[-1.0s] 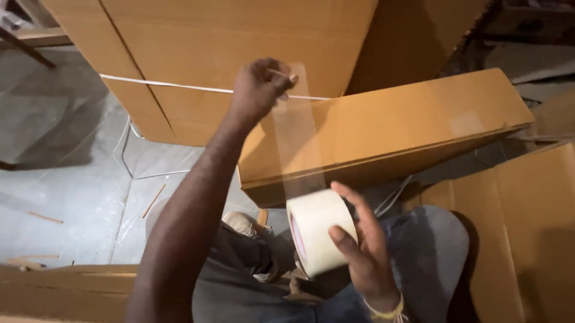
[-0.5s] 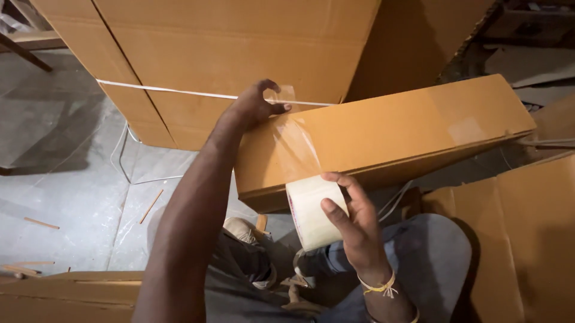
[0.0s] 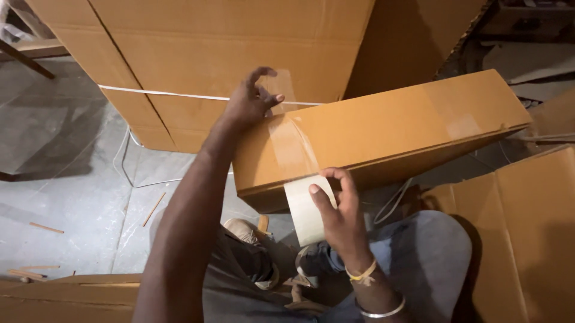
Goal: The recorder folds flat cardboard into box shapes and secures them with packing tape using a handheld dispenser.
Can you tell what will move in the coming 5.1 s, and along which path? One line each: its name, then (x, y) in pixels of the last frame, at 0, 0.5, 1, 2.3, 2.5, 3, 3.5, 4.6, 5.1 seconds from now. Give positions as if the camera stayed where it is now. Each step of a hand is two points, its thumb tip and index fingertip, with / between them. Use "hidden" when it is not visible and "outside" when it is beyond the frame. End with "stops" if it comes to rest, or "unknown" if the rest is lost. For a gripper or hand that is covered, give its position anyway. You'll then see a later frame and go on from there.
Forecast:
clear packing tape roll: (311, 210) (317, 209) (317, 208) (317, 205) (316, 205) (312, 217) (309, 219) (348, 246) (316, 191)
long narrow cardboard box: (379, 138) (379, 133) (377, 131) (377, 127) (378, 126) (380, 126) (380, 126) (380, 126) (388, 120)
left hand: (283, 99)/(275, 78) (284, 104)/(274, 86) (283, 108)/(272, 93) (298, 96)/(292, 103) (299, 100)/(290, 105) (360, 194)/(346, 188) (326, 198)/(314, 196) (333, 200)/(342, 190) (327, 110)/(304, 104)
right hand: (311, 189)/(316, 178) (330, 193)/(332, 182) (323, 183)/(335, 186) (329, 192)/(336, 192) (329, 192)/(336, 192) (327, 197)/(329, 194) (319, 203)/(320, 214) (357, 228)/(347, 222) (324, 190)/(334, 173)

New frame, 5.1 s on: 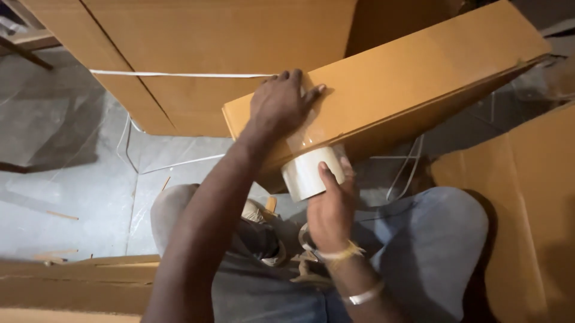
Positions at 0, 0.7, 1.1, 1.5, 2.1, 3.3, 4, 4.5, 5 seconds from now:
clear packing tape roll: (314, 173) (315, 179) (316, 188) (358, 171) (337, 180) (330, 187) (326, 162) (199, 146) (129, 257)
long narrow cardboard box: (386, 94) (376, 94) (382, 103) (386, 101) (371, 97) (372, 103) (228, 134) hidden hidden
left hand: (321, 86)/(297, 81) (320, 83)/(296, 70) (316, 80)/(295, 82) (335, 103)/(310, 67) (339, 143)/(310, 72) (337, 164)/(328, 83) (274, 189)/(244, 42) unknown
right hand: (321, 172)/(332, 153) (328, 180)/(342, 163) (325, 178)/(330, 174) (366, 165)/(378, 157) (344, 167)/(355, 166) (338, 174)/(338, 170) (338, 151)/(348, 139) (164, 151)/(165, 115) (106, 204)/(78, 211)

